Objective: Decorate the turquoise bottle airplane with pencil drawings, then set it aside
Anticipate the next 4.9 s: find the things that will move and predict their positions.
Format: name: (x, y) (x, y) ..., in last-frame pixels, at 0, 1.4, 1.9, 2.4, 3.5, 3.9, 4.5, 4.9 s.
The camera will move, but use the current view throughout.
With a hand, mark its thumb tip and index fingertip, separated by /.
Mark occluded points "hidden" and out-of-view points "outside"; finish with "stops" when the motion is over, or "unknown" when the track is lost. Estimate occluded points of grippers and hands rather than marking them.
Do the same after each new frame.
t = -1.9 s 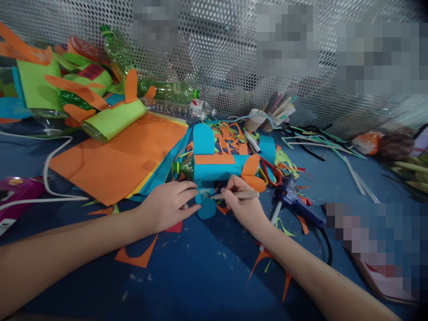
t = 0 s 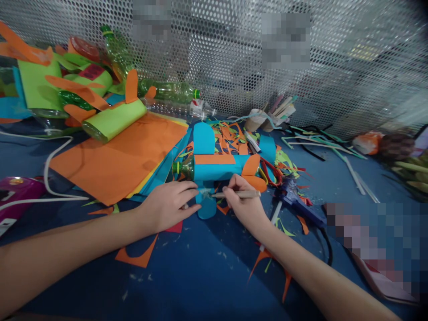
turquoise bottle airplane: (215, 167) (215, 167) (215, 167) (215, 167) (215, 167) (214, 167) (213, 162) (212, 158)
light grey pencil: (237, 194) (237, 194) (236, 194) (236, 194) (244, 195) (245, 208) (271, 193) (308, 180)
left hand: (201, 206)/(199, 194) (200, 206)/(199, 194) (201, 206)/(200, 193) (200, 206)/(199, 194) (200, 206)/(200, 193) (196, 197)/(201, 193) (191, 194)/(203, 188) (192, 188)/(202, 184)
right hand: (224, 188)/(232, 194) (223, 189)/(232, 194) (223, 188)/(232, 194) (223, 189)/(231, 194) (234, 178)/(238, 193) (230, 194)/(231, 205) (258, 176)/(261, 176) (304, 157)/(296, 163)

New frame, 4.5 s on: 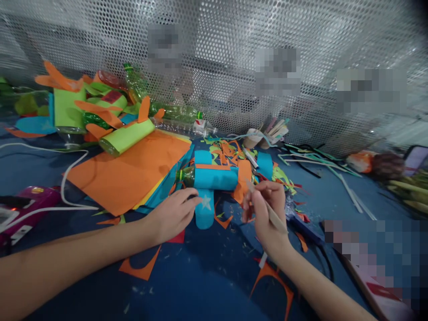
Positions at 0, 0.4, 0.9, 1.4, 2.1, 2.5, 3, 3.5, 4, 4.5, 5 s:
light grey pencil: (267, 208) (298, 196) (284, 196) (279, 186) (307, 190) (360, 189) (305, 192) (268, 195) stops
left hand: (193, 207)/(205, 201) (195, 201)/(203, 197) (232, 174)/(231, 164) (240, 166)/(237, 162) (241, 212)/(239, 216) (272, 173)/(271, 178) (260, 141)/(254, 150) (240, 174)/(240, 164) (239, 174)/(240, 170) stops
right hand: (255, 191)/(258, 192) (293, 176)/(288, 181) (273, 180)/(274, 185) (282, 176)/(280, 190) (309, 178)/(303, 191) (372, 176)/(349, 191) (303, 179)/(297, 181) (253, 183)/(258, 186) (250, 182)/(257, 187) (254, 182)/(261, 188) (254, 184)/(260, 189)

